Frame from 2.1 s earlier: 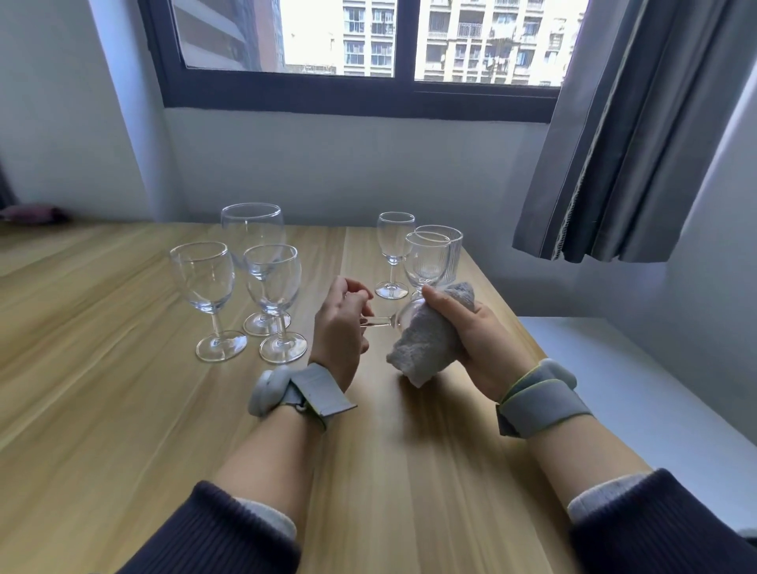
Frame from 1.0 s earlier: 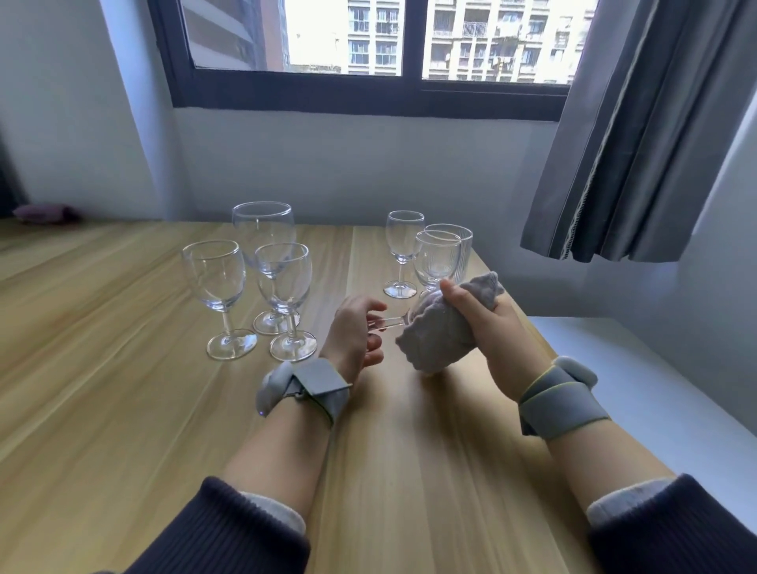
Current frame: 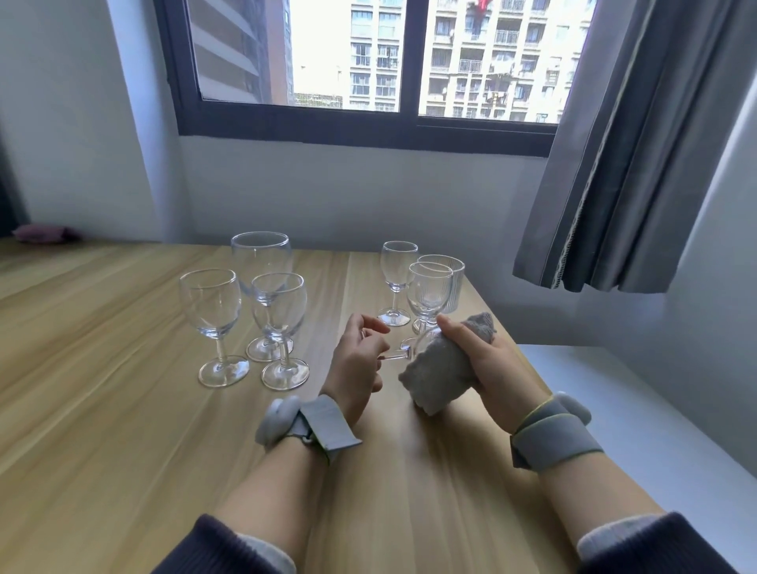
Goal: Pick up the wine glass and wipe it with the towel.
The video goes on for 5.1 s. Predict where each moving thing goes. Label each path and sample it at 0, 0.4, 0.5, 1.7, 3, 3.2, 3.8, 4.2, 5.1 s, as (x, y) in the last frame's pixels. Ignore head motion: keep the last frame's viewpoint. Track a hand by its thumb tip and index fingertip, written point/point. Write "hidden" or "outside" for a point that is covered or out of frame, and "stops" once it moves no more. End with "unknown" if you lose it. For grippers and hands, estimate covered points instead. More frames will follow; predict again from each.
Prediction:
clear stemmed wine glass: (413, 348) (409, 349) (408, 350) (406, 354) (414, 352) (404, 353) (397, 352) (406, 349) (404, 345)
grey and pink towel: (441, 367) (437, 368) (434, 368) (438, 364) (450, 364) (437, 369) (425, 384) (434, 369) (430, 360)
left hand: (376, 343)/(386, 333) (377, 338)/(383, 331) (374, 338)/(382, 328) (365, 334)/(368, 351) (369, 327)/(368, 341) (362, 321)/(362, 338) (352, 334)/(354, 343) (380, 317)/(379, 342) (367, 322)/(370, 336)
right hand: (435, 318)/(438, 325) (433, 322)/(433, 328) (431, 321)/(425, 334) (444, 312)/(443, 333) (466, 321)/(456, 341) (442, 323)/(432, 343) (402, 345)/(413, 345) (420, 325)/(425, 335) (437, 310)/(436, 327)

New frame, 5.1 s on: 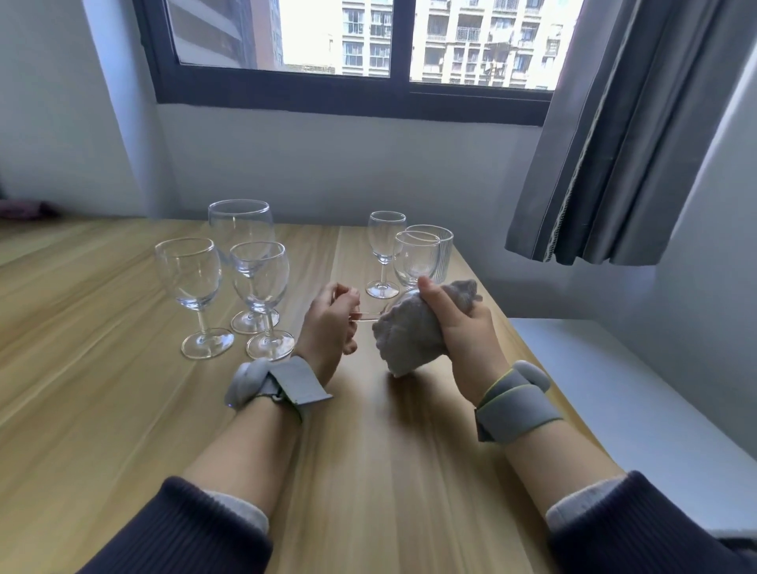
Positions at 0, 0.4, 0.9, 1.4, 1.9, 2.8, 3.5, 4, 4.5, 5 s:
clear stemmed wine glass: (389, 314) (383, 319) (381, 317) (381, 324) (388, 319) (390, 320) (386, 319) (393, 317) (395, 323) (403, 325)
grey and pink towel: (415, 328) (415, 323) (413, 331) (413, 320) (420, 329) (425, 327) (423, 313) (427, 327) (432, 320) (437, 333)
left hand: (352, 292)/(355, 304) (343, 302)/(355, 321) (348, 273)/(350, 299) (350, 306)/(357, 324) (362, 286)/(360, 299) (350, 284)/(355, 307) (346, 299)/(351, 320) (357, 276)/(353, 302) (354, 298)/(351, 321) (370, 290)/(362, 300)
right hand: (422, 277)/(421, 295) (417, 280)/(417, 310) (426, 279)/(413, 301) (426, 278)/(426, 311) (436, 281)/(424, 299) (445, 282)/(440, 304) (445, 272)/(433, 302) (449, 284)/(439, 304) (467, 269)/(448, 312) (451, 303)/(446, 312)

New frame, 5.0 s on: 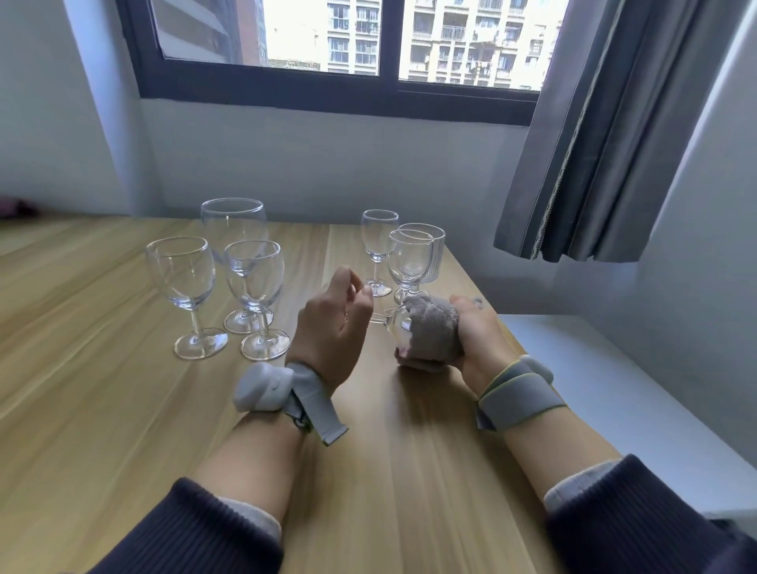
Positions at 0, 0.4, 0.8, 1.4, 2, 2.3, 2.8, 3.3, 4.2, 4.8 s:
clear stemmed wine glass: (399, 322) (393, 315) (395, 311) (386, 310) (394, 311) (386, 315) (396, 318) (381, 302) (378, 283) (377, 276)
grey and pink towel: (431, 330) (431, 313) (432, 307) (415, 322) (422, 323) (416, 316) (427, 321) (417, 290) (415, 291) (438, 316)
left hand: (367, 288)/(359, 298) (340, 284)/(352, 305) (340, 287)/(344, 307) (346, 270)/(343, 279) (346, 286)/(346, 301) (350, 292)/(357, 320) (366, 288)/(359, 295) (330, 286)/(341, 301) (326, 302)/(330, 312) (324, 297)/(330, 305)
right hand: (444, 300)/(439, 309) (462, 266)/(449, 309) (459, 262)/(451, 306) (414, 287)/(410, 299) (418, 285)/(412, 295) (424, 284)/(422, 304) (447, 280)/(439, 298) (440, 278)/(429, 283) (420, 294)/(408, 309) (418, 323)/(414, 328)

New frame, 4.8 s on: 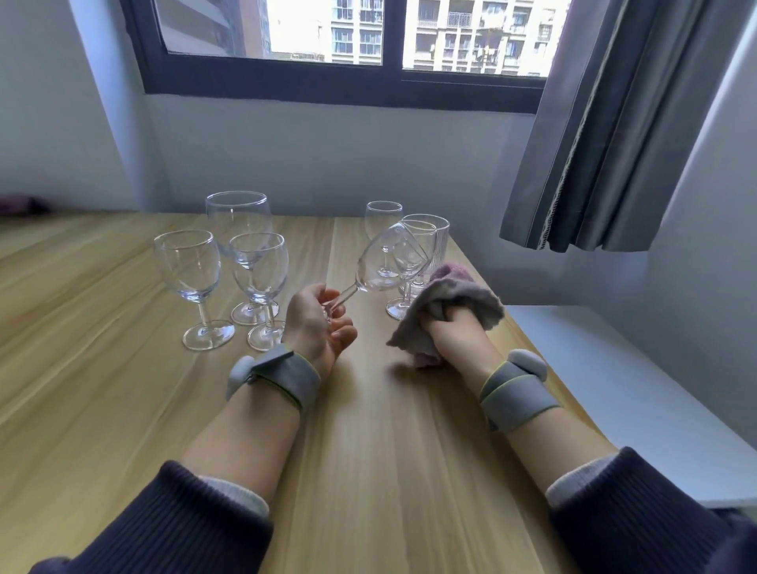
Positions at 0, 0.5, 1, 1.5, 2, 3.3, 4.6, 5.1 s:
clear stemmed wine glass: (381, 267) (374, 266) (371, 263) (403, 269) (445, 276) (425, 302) (400, 308) (393, 309)
grey and pink towel: (442, 307) (442, 296) (395, 323) (408, 319) (404, 321) (420, 307) (413, 319) (407, 328)
left hand: (328, 289)/(334, 297) (318, 285)/(325, 293) (313, 283)/(322, 293) (355, 294)/(361, 309) (386, 306)/(401, 313) (379, 304)/(382, 320) (355, 306)/(352, 315) (355, 267)/(352, 297)
right hand: (422, 314)/(419, 319) (398, 338)/(386, 323) (418, 302)/(398, 299) (420, 280)/(415, 275) (418, 275)/(400, 274) (433, 268)/(430, 264) (422, 272)/(423, 271) (434, 265)/(423, 274)

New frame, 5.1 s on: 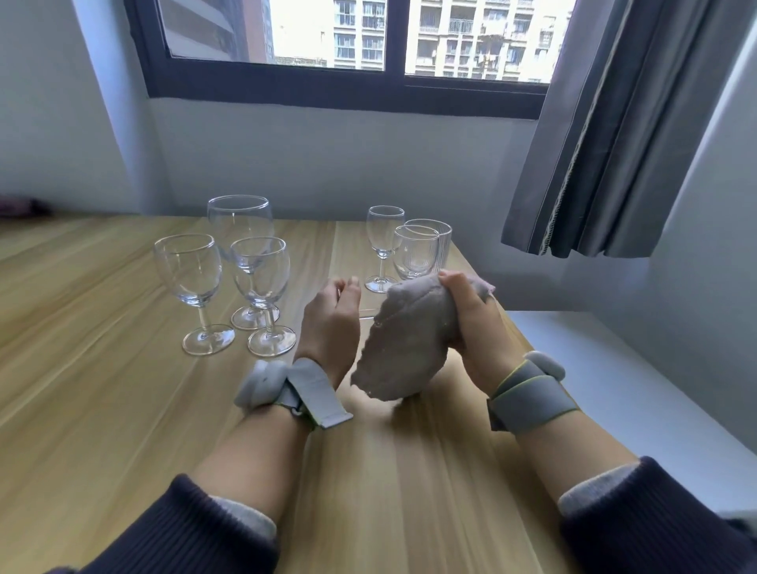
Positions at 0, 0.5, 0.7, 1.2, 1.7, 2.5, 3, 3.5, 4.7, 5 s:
clear stemmed wine glass: (395, 315) (391, 316) (390, 316) (396, 315) (394, 320) (394, 313) (401, 298) (435, 294) (435, 311) (444, 313)
grey and pink towel: (409, 334) (412, 342) (415, 340) (422, 334) (419, 345) (418, 324) (422, 311) hidden (432, 327) (442, 336)
left hand: (357, 272)/(355, 303) (357, 272)/(352, 301) (351, 274)/(354, 306) (355, 277)/(363, 305) (362, 271)/(362, 291) (354, 301)/(361, 313) (357, 305)/(360, 311) (391, 325)/(403, 337) (402, 315)/(401, 327) (418, 322)/(400, 312)
right hand: (437, 270)/(426, 280) (446, 280)/(431, 294) (450, 271)/(430, 294) (455, 267)/(434, 297) (452, 292)/(450, 314) (465, 271)/(437, 291) (465, 254)/(431, 262) unknown

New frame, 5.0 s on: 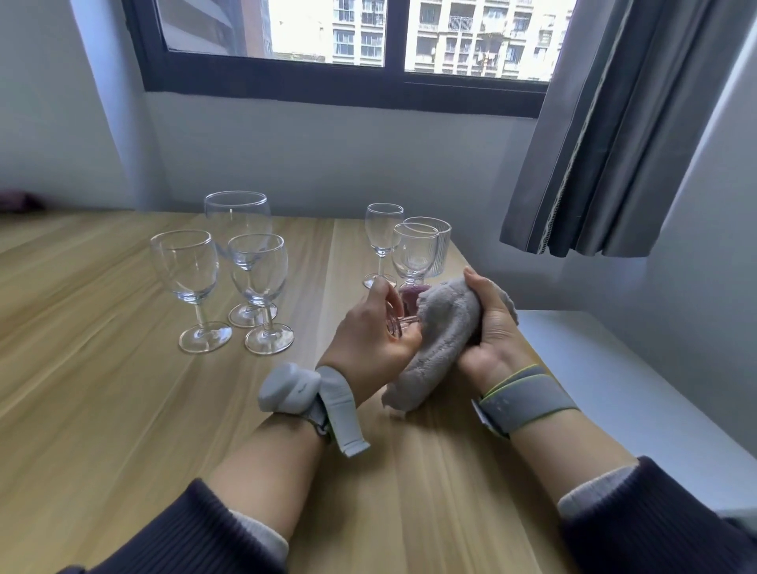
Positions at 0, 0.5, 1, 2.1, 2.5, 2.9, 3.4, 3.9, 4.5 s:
clear stemmed wine glass: (442, 311) (427, 306) (435, 309) (451, 306) (449, 305) (462, 297) (482, 288) (456, 281) (417, 322)
grey and pink towel: (440, 334) (428, 329) (427, 336) (443, 327) (446, 321) (444, 322) (439, 323) (442, 317) (436, 322)
left hand: (417, 320)/(399, 310) (377, 301)/(383, 333) (388, 287)/(378, 305) (410, 313)/(404, 313) (404, 303)/(414, 348) (427, 323)/(413, 321) (445, 334)/(417, 293) (391, 269)/(378, 265) (426, 301)/(409, 284)
right hand: (458, 267)/(425, 288) (445, 271)/(424, 275) (448, 263)/(428, 274) (465, 259)/(427, 273) (458, 257)/(430, 274) (454, 260)/(429, 274) (441, 266)/(404, 282) (400, 293)/(416, 317) (418, 340)/(427, 330)

